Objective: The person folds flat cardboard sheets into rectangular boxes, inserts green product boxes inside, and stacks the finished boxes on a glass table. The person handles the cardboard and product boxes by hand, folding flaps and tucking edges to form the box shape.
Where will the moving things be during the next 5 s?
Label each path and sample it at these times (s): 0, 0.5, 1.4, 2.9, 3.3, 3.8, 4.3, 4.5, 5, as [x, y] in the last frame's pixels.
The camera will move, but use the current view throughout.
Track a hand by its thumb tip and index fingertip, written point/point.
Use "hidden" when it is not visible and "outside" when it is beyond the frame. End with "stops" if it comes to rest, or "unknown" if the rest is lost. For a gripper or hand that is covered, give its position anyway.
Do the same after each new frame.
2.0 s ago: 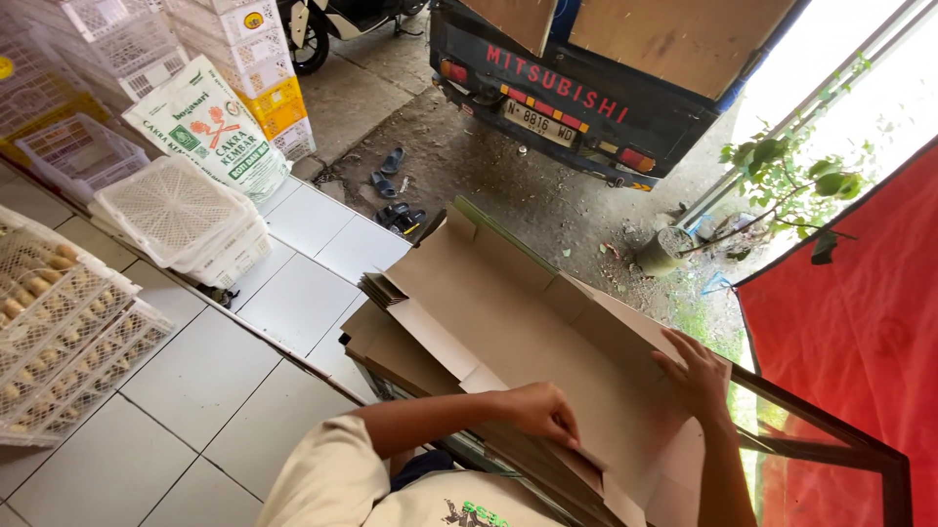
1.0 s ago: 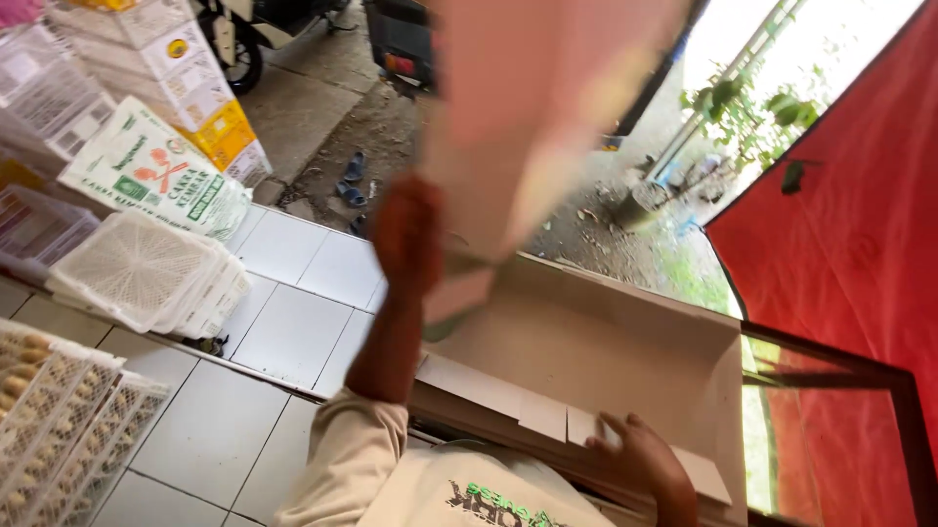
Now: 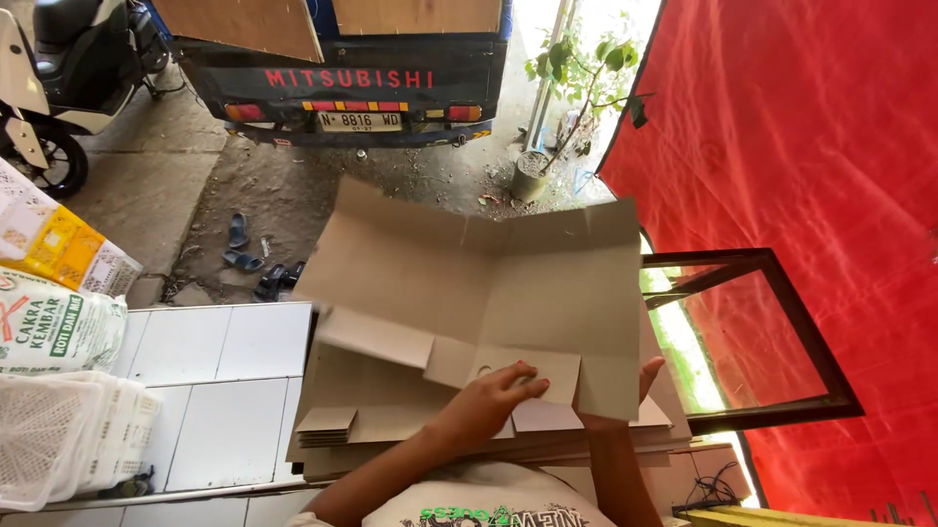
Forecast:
green Kaluna Bakery cardboard box: [484, 300] [418, 336] [431, 333] [432, 349] [459, 354] [441, 253] [429, 314] [444, 317] [429, 322]
left hand: [514, 400]/[544, 384] [453, 379]/[471, 331] [478, 367]/[479, 353] [480, 387]/[474, 351] [427, 322]/[453, 303] [507, 375]/[521, 369] [539, 414]/[539, 393] [506, 367]/[515, 379] [512, 379]/[524, 365]
right hand: [659, 358]/[611, 332] [493, 381]/[480, 335] [494, 364]/[504, 363] [559, 357]/[557, 338] [474, 407]/[479, 317] [542, 379]/[533, 358] [542, 386]/[536, 327] [571, 340]/[570, 344] [537, 366]/[540, 370]

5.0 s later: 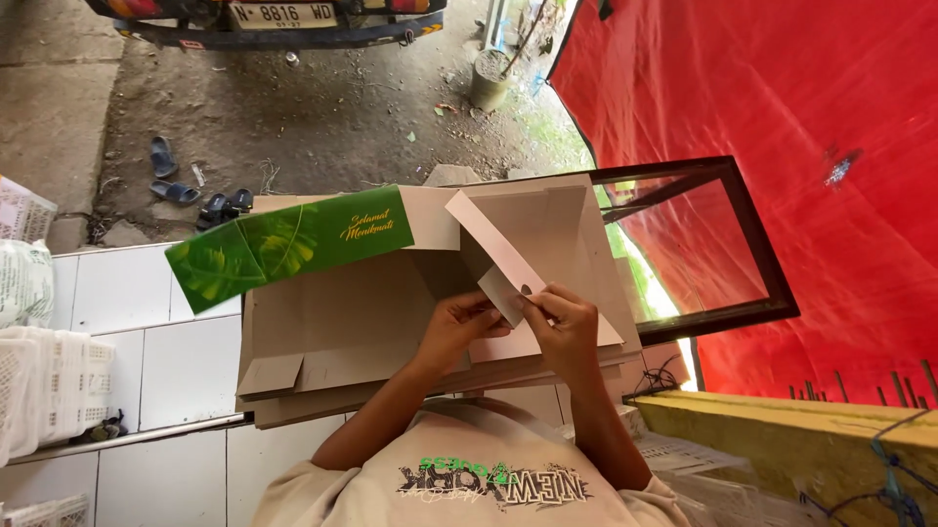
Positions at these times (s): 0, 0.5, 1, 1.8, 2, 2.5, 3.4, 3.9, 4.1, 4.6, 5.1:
green Kaluna Bakery cardboard box: [403, 263] [397, 260] [372, 279] [364, 301] [376, 316] [380, 340] [361, 322] [477, 239] [485, 253] [494, 243] [502, 248]
left hand: [493, 312]/[504, 298] [495, 320]/[499, 294] [432, 303]/[439, 285] [436, 299]/[438, 300] [451, 297]/[444, 290] [446, 314]/[437, 280] [387, 298]/[414, 266] [401, 239]/[458, 229] [404, 257]/[453, 244] [466, 300]/[465, 292] [515, 329]/[516, 309]
right hand: [519, 300]/[522, 303] [515, 318]/[520, 318] [529, 339]/[532, 333] [475, 322]/[495, 283] [502, 306]/[507, 282] [514, 305]/[509, 292] [477, 305]/[481, 280] [484, 342]/[491, 298] [530, 316]/[514, 288] [554, 308]/[558, 295] [549, 330]/[552, 318]

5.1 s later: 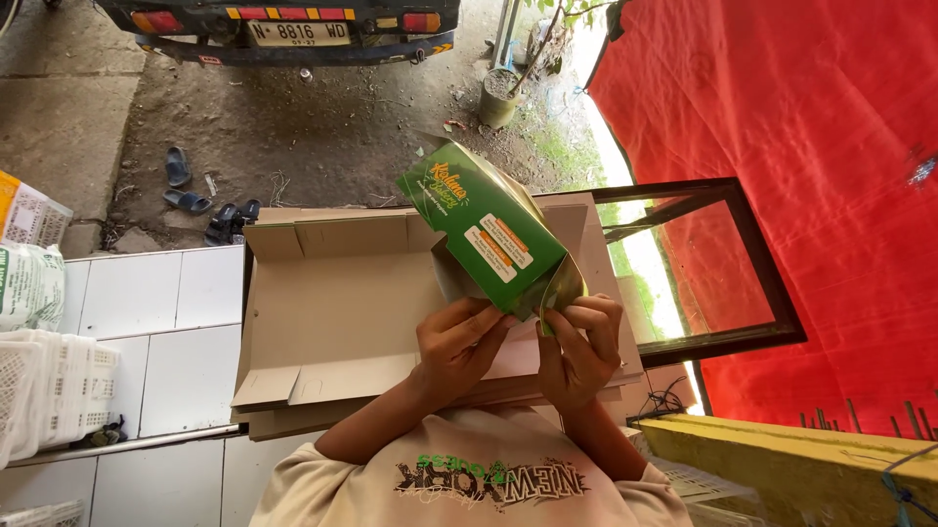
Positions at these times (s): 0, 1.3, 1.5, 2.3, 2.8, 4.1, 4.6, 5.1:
green Kaluna Bakery cardboard box: [498, 237] [428, 294] [442, 286] [437, 263] [413, 278] [440, 318] [441, 300] [412, 289]
left hand: [508, 319]/[509, 298] [466, 326]/[463, 293] [371, 329]/[392, 265] [489, 326]/[482, 321] [460, 318]/[453, 299] [508, 349]/[497, 316] [505, 338]/[506, 309] [496, 318]/[494, 286]
right hand: [542, 321]/[545, 308] [491, 334]/[520, 306] [499, 338]/[537, 294] [536, 296]/[532, 290] [503, 319]/[513, 290] [531, 348]/[542, 339] [523, 363]/[535, 356] [501, 377]/[509, 344]

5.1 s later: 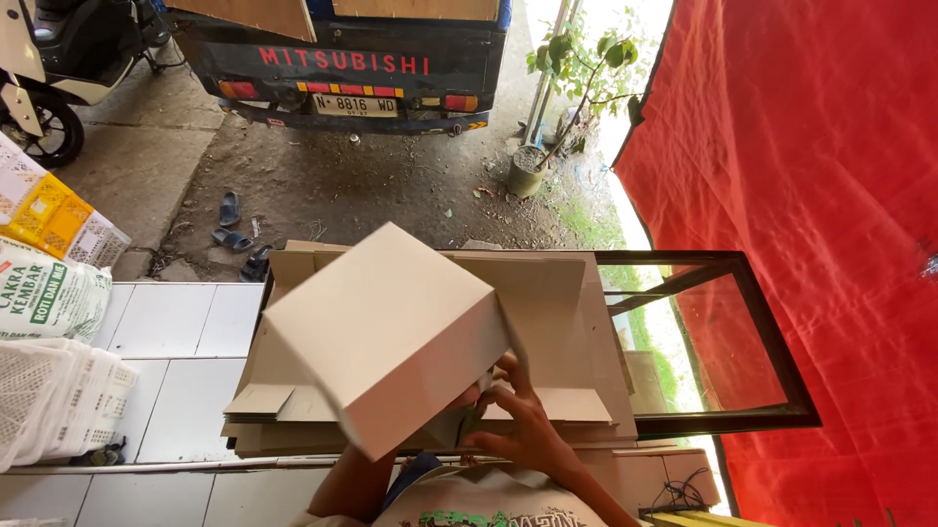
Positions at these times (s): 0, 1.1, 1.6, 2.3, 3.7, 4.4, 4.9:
green Kaluna Bakery cardboard box: [396, 340] [453, 362] [426, 343] [415, 326] [414, 347] [396, 331] [410, 290]
left hand: [476, 378]/[479, 346] [505, 426]/[514, 325] [494, 377]/[493, 321] [446, 322]/[450, 315] [452, 341]/[453, 311] [428, 323]/[444, 312] [414, 360]/[431, 358]
right hand: [468, 438]/[481, 405] [482, 366]/[492, 318] [533, 335]/[525, 297] [536, 289]/[538, 276] [458, 341]/[464, 331] [425, 366]/[438, 318] [460, 385]/[460, 364]

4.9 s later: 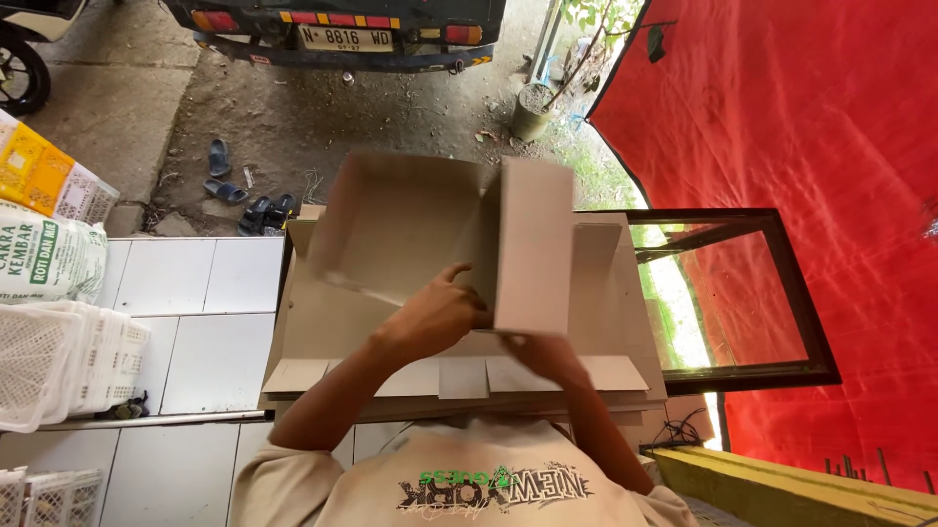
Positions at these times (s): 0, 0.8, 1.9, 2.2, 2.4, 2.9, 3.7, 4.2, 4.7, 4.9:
green Kaluna Bakery cardboard box: [454, 246] [465, 280] [456, 312] [458, 302] [477, 302] [504, 287] [485, 295] [462, 296] [455, 298] [453, 297]
left hand: [469, 318]/[484, 316] [409, 279]/[378, 237] [414, 325]/[372, 268] [433, 324]/[387, 261] [432, 308]/[408, 261] [470, 347]/[456, 306] [455, 345]/[460, 319] [399, 313]/[390, 290] [418, 326]/[402, 286] [417, 326]/[403, 284]
right hand: [503, 339]/[502, 318] [526, 280]/[538, 233] [508, 331]/[510, 291] [486, 349]/[506, 292] [474, 369]/[486, 307] [490, 358]/[529, 329] [487, 367]/[504, 307] [441, 376]/[415, 328] [480, 309]/[506, 269] [482, 311]/[510, 268]

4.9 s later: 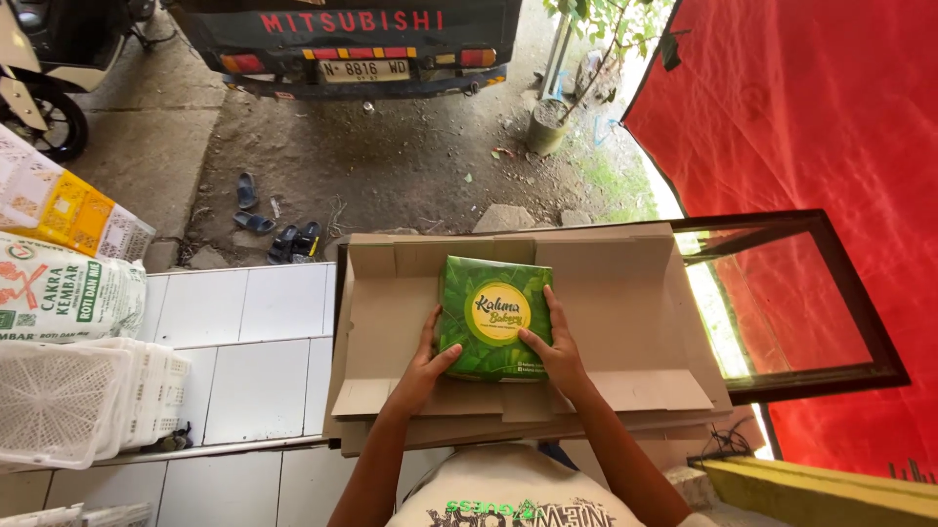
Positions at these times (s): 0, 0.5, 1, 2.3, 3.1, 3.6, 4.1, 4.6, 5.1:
green Kaluna Bakery cardboard box: [495, 318] [600, 308] [749, 305] [821, 304] stops
flat cardboard box blank: [586, 315] [586, 315] [586, 315] [615, 293] [690, 318] [631, 293] [633, 305] [608, 310] [663, 335]
left hand: [458, 347]/[441, 306] [528, 386]/[517, 315] [600, 409]/[608, 385] [526, 371]/[534, 361] [530, 334]/[536, 320] [527, 311]/[542, 293] [567, 372]/[585, 360] [450, 330]/[490, 316] [518, 342]/[512, 338]
right hand: [522, 329]/[546, 285] [663, 331]/[665, 292] [807, 323]/[807, 301] [716, 312]/[740, 282] [571, 362]/[599, 304] [564, 334]/[578, 289] [704, 334]/[672, 307] [566, 384]/[531, 355] [587, 354]/[596, 355]

